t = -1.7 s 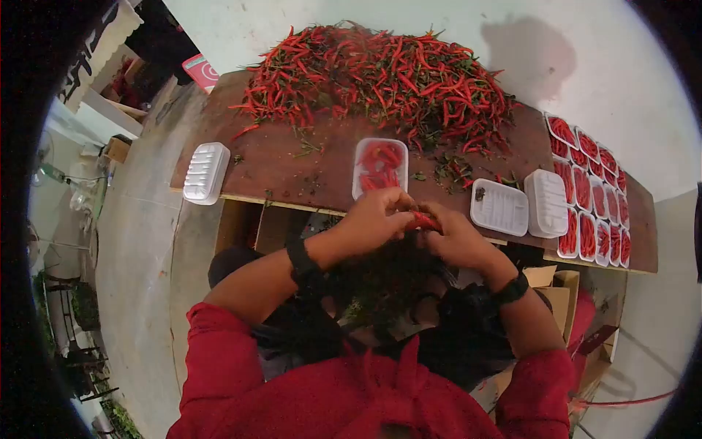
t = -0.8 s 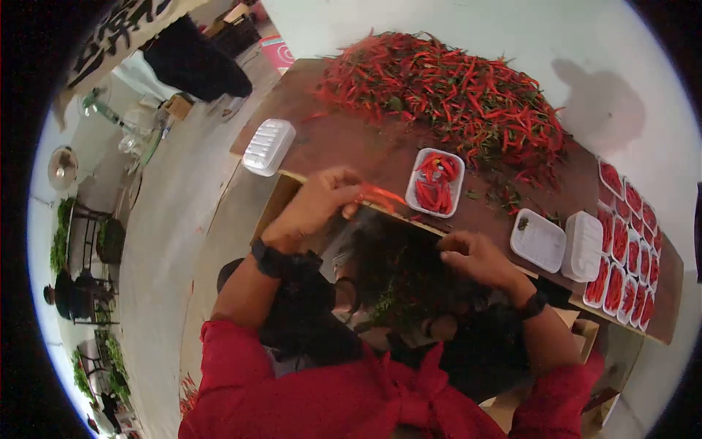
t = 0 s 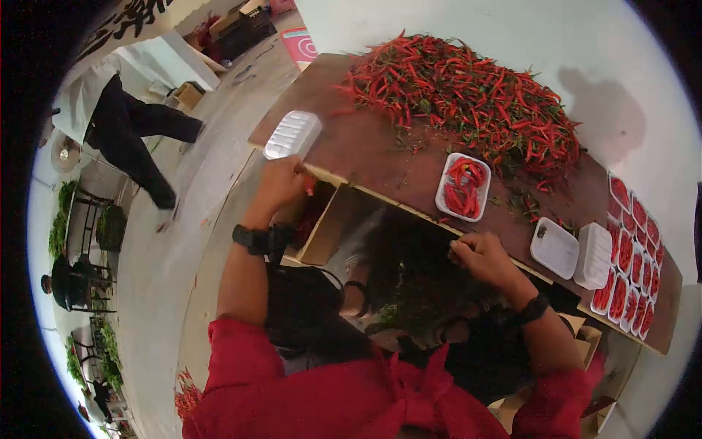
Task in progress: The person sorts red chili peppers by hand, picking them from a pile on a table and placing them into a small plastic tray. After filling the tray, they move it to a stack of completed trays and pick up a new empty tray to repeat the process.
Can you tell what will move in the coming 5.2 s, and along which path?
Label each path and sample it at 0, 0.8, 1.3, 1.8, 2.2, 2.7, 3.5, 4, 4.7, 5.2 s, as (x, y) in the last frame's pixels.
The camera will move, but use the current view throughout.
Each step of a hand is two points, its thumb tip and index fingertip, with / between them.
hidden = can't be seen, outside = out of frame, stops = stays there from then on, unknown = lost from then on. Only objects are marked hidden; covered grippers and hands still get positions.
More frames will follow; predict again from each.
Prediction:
empty white tray with a green scrap: (555, 247) (555, 247) (555, 245) (607, 232) stops
small red chili: (562, 222) (562, 222) (562, 222) (562, 222) (562, 222) (558, 223) (482, 249) hidden hidden hidden
small red chili: (532, 215) (532, 215) (532, 215) (532, 215) (532, 215) (532, 215) (532, 215) (537, 230) (505, 239) (491, 242)
left hand: (307, 175)/(300, 169) (444, 199)/(437, 194) (458, 203)/(455, 194) (453, 206)/(450, 196) (452, 206)/(450, 197) (454, 205)/(452, 196) (473, 257)/(476, 246) (470, 259)/(469, 249) (478, 257)/(482, 242) (484, 239)/(484, 234)
right hand: (454, 245)/(456, 255) (506, 267)/(513, 257) (527, 262)/(536, 255) (599, 245)/(605, 240) (599, 241)/(607, 236) (556, 233)/(563, 231) (486, 255)/(482, 256) (544, 209)/(537, 216) (517, 241)/(522, 234) (504, 246)/(503, 238)

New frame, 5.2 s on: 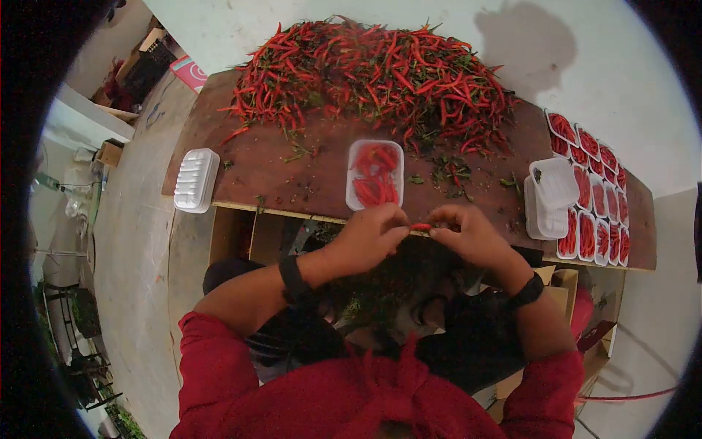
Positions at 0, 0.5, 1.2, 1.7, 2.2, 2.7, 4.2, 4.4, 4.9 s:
small red chili: (420, 227) (419, 227) (420, 231) (414, 237) (408, 217) (414, 229) (384, 175) (390, 185) hidden
left hand: (406, 234)/(405, 227) (404, 231)/(404, 224) (408, 236)/(410, 229) (406, 246)/(403, 235) (406, 228)/(404, 225) (411, 237)/(410, 236) (375, 185)/(376, 177) (384, 195)/(385, 187) (360, 167)/(355, 157)
right hand: (433, 233)/(431, 223) (433, 232)/(430, 233) (430, 236)/(428, 241) (425, 237)/(430, 238) (432, 230)/(433, 217) (430, 229)/(427, 225) (406, 192)/(406, 188) (399, 193)/(398, 190) (421, 203)/(424, 200)

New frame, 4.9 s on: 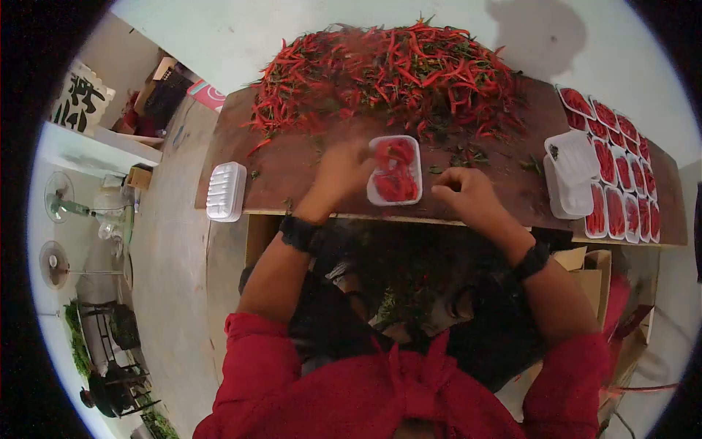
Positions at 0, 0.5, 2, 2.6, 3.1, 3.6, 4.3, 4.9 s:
left hand: (375, 162)/(370, 154) (386, 149)/(382, 132) (374, 138)/(376, 136) (387, 131)/(382, 130) (361, 125)/(359, 123) (383, 144)/(384, 138) (356, 125)/(351, 125) (379, 143)/(378, 139)
right hand: (437, 190)/(441, 188) (436, 190)/(440, 187) (403, 156)/(415, 155) (406, 142)/(412, 138) (408, 145)/(415, 145) (403, 152)/(408, 160) (414, 153)/(422, 156) (405, 157)/(414, 155)

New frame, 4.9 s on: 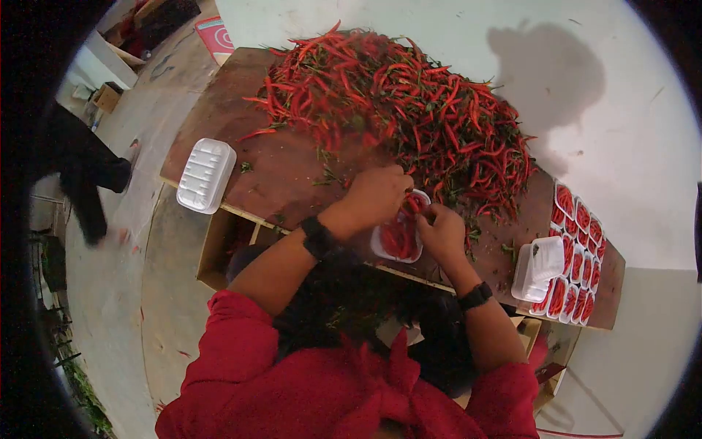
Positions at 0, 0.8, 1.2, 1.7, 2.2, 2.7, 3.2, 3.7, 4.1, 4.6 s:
left hand: (401, 195)/(401, 190) (398, 201)/(400, 197) (398, 196)/(398, 192) (404, 206)/(415, 198) (400, 199)/(410, 192) (401, 192)/(401, 188) (398, 193)/(399, 188) (399, 196)/(401, 191) (396, 202)/(402, 195) (394, 201)/(410, 192)
right hand: (418, 216)/(424, 215) (433, 210)/(439, 207) (429, 223)/(435, 218) (425, 222)/(430, 212) (417, 216)/(423, 203) (412, 210)/(414, 199) (413, 212)/(417, 203) stops

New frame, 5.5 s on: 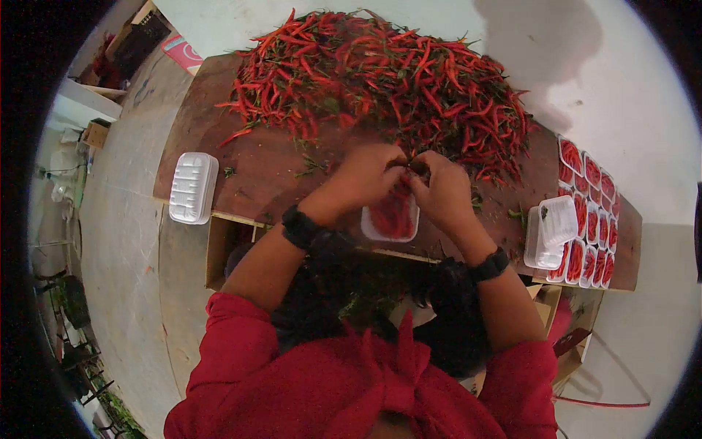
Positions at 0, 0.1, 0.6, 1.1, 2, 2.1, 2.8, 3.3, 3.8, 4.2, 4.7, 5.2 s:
curved red chili: (406, 176) (407, 174) (421, 174) (429, 182) (412, 179) (414, 179) (413, 176) stops
left hand: (402, 171)/(403, 163) (401, 168)/(401, 161) (394, 189)/(404, 179) (403, 195)/(416, 187) (387, 200)/(400, 192) (393, 201)/(407, 195) (394, 198)/(404, 192) (389, 187)/(402, 179) (387, 183)/(400, 174) (387, 183)/(401, 172) (388, 181)/(402, 170) (398, 182)/(408, 168)
right hand: (415, 176)/(421, 165) (416, 176)/(421, 166) (430, 186)/(436, 178) (438, 195)/(444, 188) (424, 197)/(427, 194) (425, 196)/(428, 193) (416, 192)/(420, 190) (411, 187)/(417, 186) (415, 187)/(422, 187) (416, 192)/(421, 191) (416, 184)/(419, 177) (421, 181)/(424, 174)

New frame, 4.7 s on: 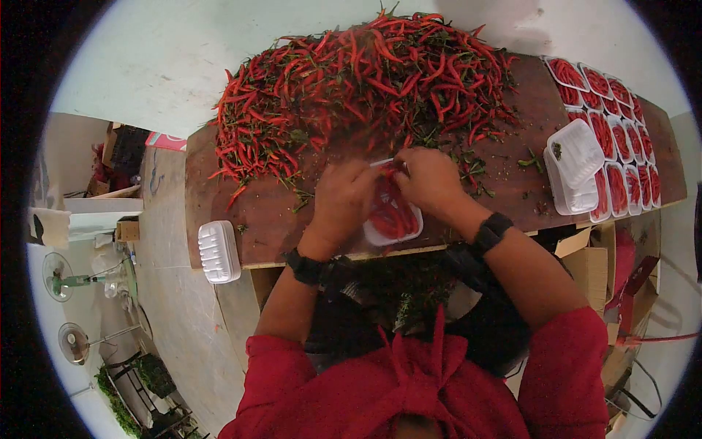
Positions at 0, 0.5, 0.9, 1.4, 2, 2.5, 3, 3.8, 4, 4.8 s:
left hand: (370, 186)/(378, 170) (376, 184)/(379, 167) (382, 181)/(380, 167) (375, 178)/(371, 168) (366, 175)/(364, 168) (368, 174)/(366, 170) (366, 174)/(365, 170) (352, 203)/(350, 194) (377, 224)/(376, 214) (386, 235)/(385, 226)
right hand: (401, 176)/(404, 167) (401, 172)/(403, 163) (392, 172)/(394, 165) (409, 173)/(412, 163) (396, 174)/(404, 165) (391, 174)/(401, 165) (388, 174)/(404, 168) (407, 179)/(417, 174) (407, 200)/(414, 191) (412, 194)/(418, 185)

